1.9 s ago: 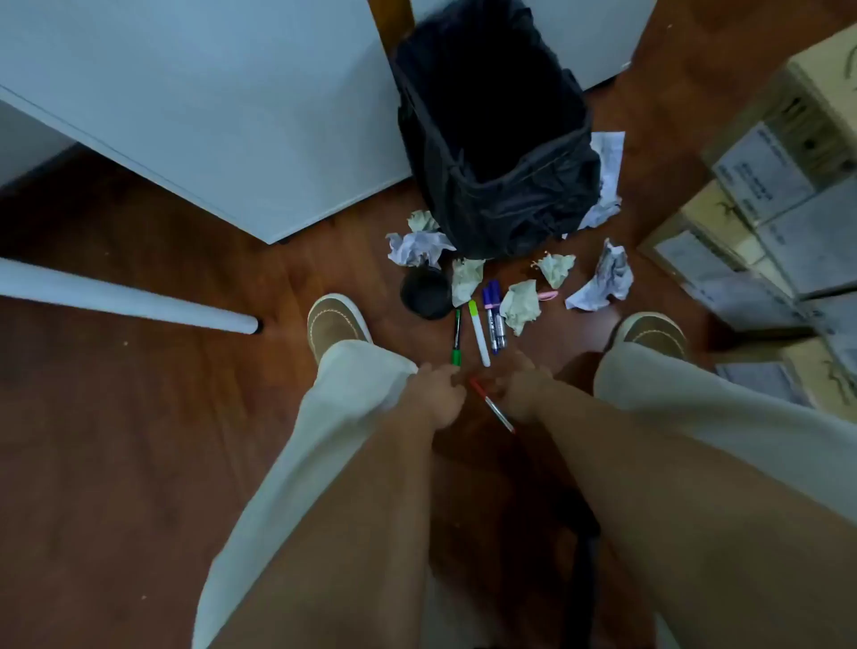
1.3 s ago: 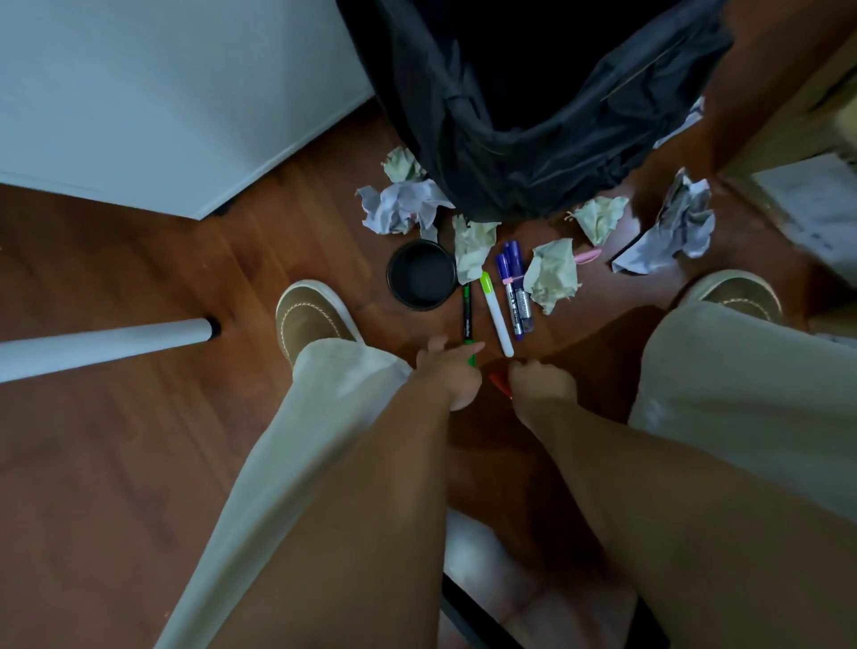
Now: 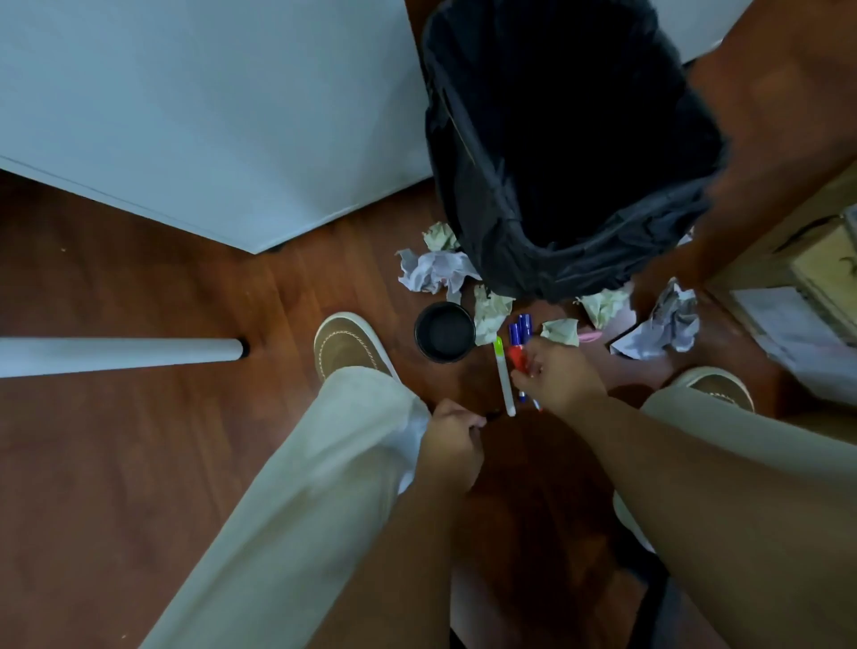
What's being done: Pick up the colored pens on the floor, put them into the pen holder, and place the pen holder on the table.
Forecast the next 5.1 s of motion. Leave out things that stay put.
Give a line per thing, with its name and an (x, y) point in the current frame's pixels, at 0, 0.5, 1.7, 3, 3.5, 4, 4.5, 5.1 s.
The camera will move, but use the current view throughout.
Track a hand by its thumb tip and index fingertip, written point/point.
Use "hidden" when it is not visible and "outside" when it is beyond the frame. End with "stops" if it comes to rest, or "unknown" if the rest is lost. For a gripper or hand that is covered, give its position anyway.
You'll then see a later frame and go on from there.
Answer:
green-capped black marker: (482, 419) (418, 335) (434, 322) stops
red-capped marker: (522, 369) (464, 315) (446, 319) stops
white highlighter with lime cap: (505, 376) (505, 376) (492, 363) (436, 353) (428, 329) stops
pink pen: (584, 337) (584, 337) hidden (471, 343) (461, 330) stops
slim blue marker: (516, 337) (516, 337) (516, 337) (516, 337) (516, 337) (500, 354) (510, 349) (400, 345)
thick blue marker: (526, 331) (526, 331) (526, 331) (526, 331) (526, 331) (544, 353) (546, 355) (486, 341)
left hand: (471, 424)/(480, 416) (411, 339)/(413, 321) (519, 390)/(501, 367) (425, 361)/(405, 341) (494, 389)/(488, 379) (500, 404)/(513, 369) (504, 388)/(515, 379) (428, 349)/(418, 339)
right hand: (514, 372)/(523, 369) (458, 314)/(461, 304) (545, 343)/(542, 326) (472, 339)/(477, 336) (535, 350)/(532, 346) (542, 355)/(534, 350) (545, 366)/(542, 342) (481, 343)/(484, 312)

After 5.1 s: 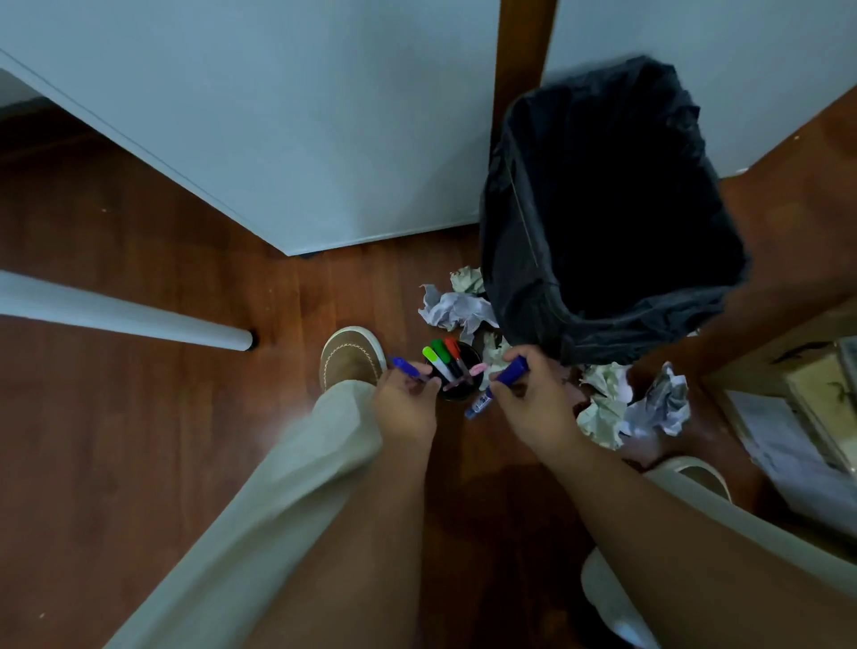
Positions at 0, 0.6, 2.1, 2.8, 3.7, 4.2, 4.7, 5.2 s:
green-capped black marker: (445, 356) (445, 356) (127, 46) hidden hidden hidden hidden hidden
red-capped marker: (457, 355) (457, 355) (213, 81) hidden hidden hidden hidden hidden
white highlighter with lime cap: (438, 364) (438, 364) (61, 67) hidden hidden hidden hidden hidden
pink pen: (471, 372) (471, 372) (198, 102) hidden hidden hidden hidden hidden
slim blue marker: (412, 372) (432, 368) outside hidden hidden hidden hidden hidden
thick blue marker: (497, 387) (460, 382) hidden hidden hidden hidden hidden hidden
black mesh pen holder: (455, 372) (453, 372) (174, 277) hidden hidden hidden hidden hidden
left hand: (437, 381)/(431, 370) (427, 396)/(421, 360) (81, 380)/(36, 135) unknown
right hand: (491, 387)/(500, 359) (482, 367)/(485, 347) (164, 329)/(189, 201) unknown

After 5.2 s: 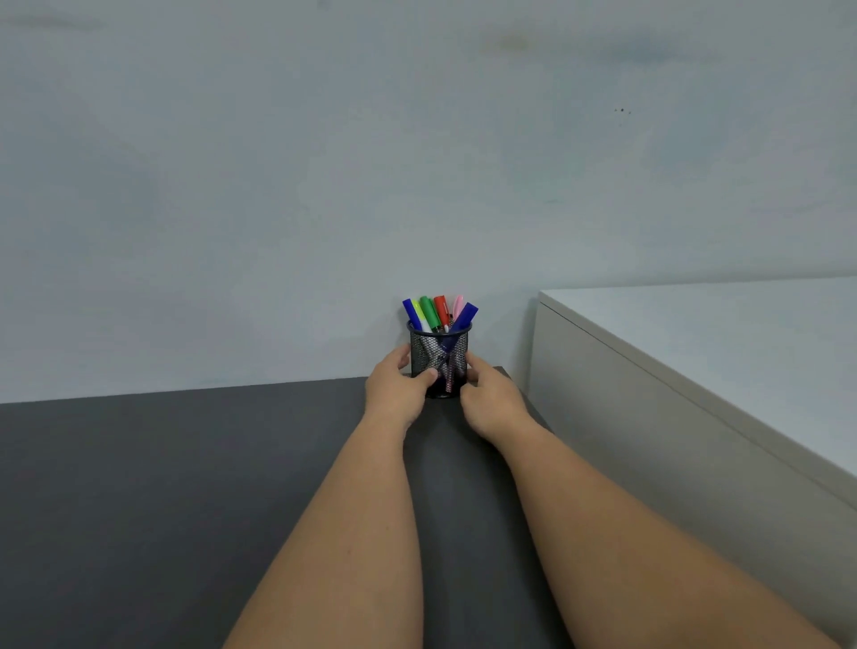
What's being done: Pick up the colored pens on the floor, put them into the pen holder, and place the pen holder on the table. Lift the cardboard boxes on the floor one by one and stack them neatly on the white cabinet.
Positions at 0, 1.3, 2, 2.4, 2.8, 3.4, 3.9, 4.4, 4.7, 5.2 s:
left hand: (435, 371)/(410, 343) outside unknown

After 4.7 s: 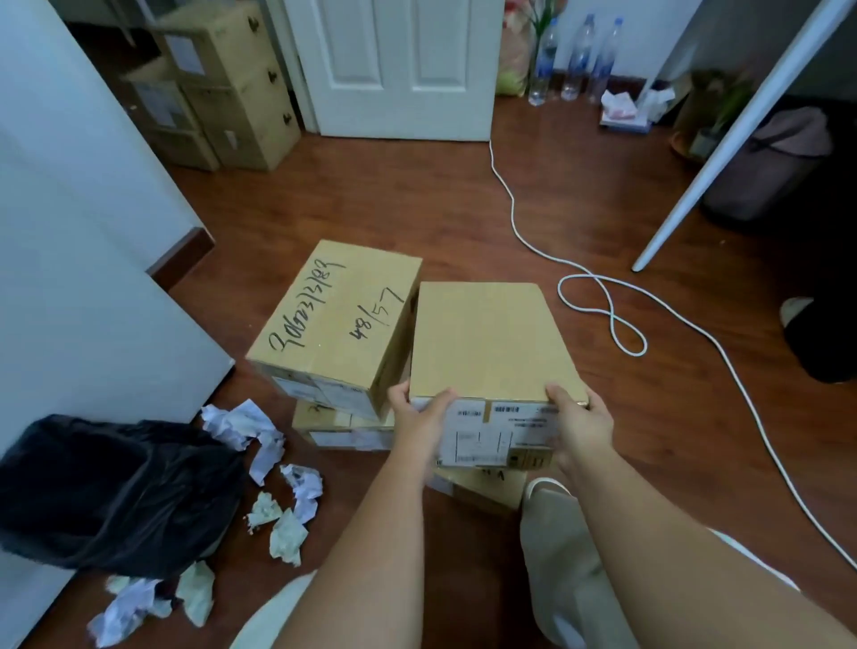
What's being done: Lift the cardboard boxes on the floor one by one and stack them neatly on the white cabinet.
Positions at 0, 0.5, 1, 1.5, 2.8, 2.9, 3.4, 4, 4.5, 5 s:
plain-topped cardboard box: (490, 368) (457, 260) hidden hidden hidden hidden hidden hidden hidden hidden
left hand: (455, 392)/(419, 385) (369, 345)/(296, 312) unknown
right hand: (545, 384)/(567, 382) (552, 331)/(598, 307) unknown

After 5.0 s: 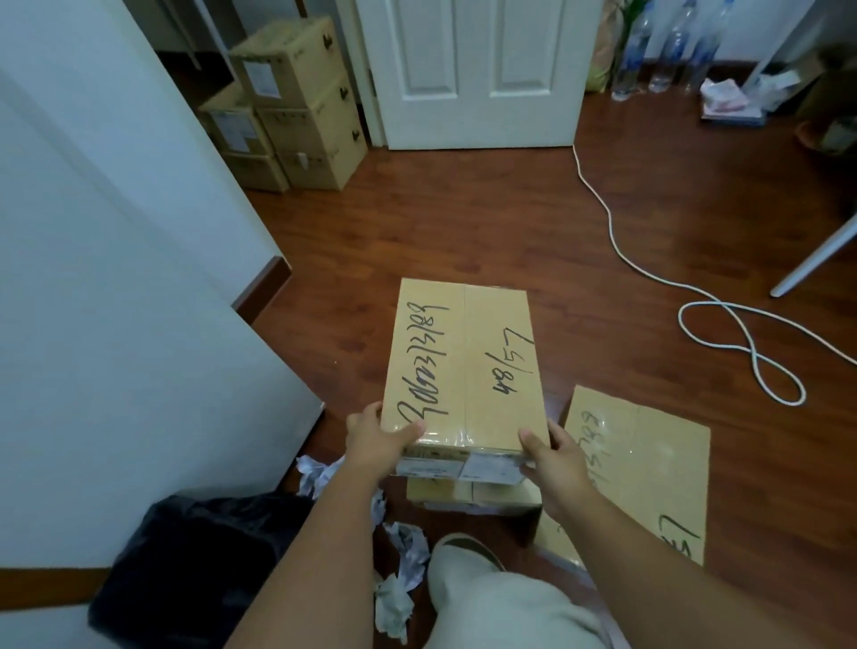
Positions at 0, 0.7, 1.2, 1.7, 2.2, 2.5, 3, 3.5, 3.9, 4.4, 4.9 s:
cardboard box marked 48/57: (465, 375) outside hidden hidden hidden hidden hidden hidden hidden hidden hidden
cardboard box with pale tape strip: (471, 495) (471, 495) (471, 495) (471, 495) (471, 495) (471, 495) (471, 495) (471, 495) (467, 429) (421, 396) outside
left hand: (427, 419)/(393, 408) outside unknown
right hand: (522, 431)/(530, 414) (347, 159)/(394, 97) unknown

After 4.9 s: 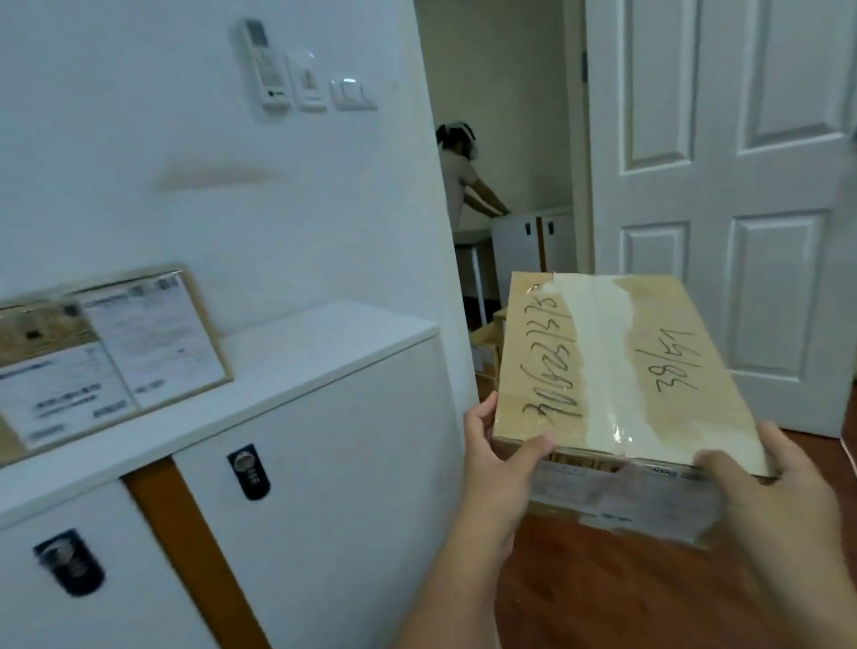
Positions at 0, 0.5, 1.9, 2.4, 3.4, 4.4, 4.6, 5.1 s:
cardboard box with pale tape strip: (623, 395) (379, 302) (289, 301) (289, 301) (289, 301) (289, 301) (289, 301) hidden
cardboard box with clear tape and bold numbers: outside outside outside outside outside (661, 524) (608, 393) (111, 109)
left hand: (555, 442)/(508, 399) (294, 335)/(221, 266) (354, 396)/(354, 356) outside outside (609, 534)/(568, 498) (528, 438)/(487, 402) outside
right hand: (697, 441)/(733, 411) (431, 261)/(456, 228) (452, 379)/(445, 354) outside outside (774, 625)/(781, 623) (720, 486)/(732, 474) (288, 280)/(368, 232)

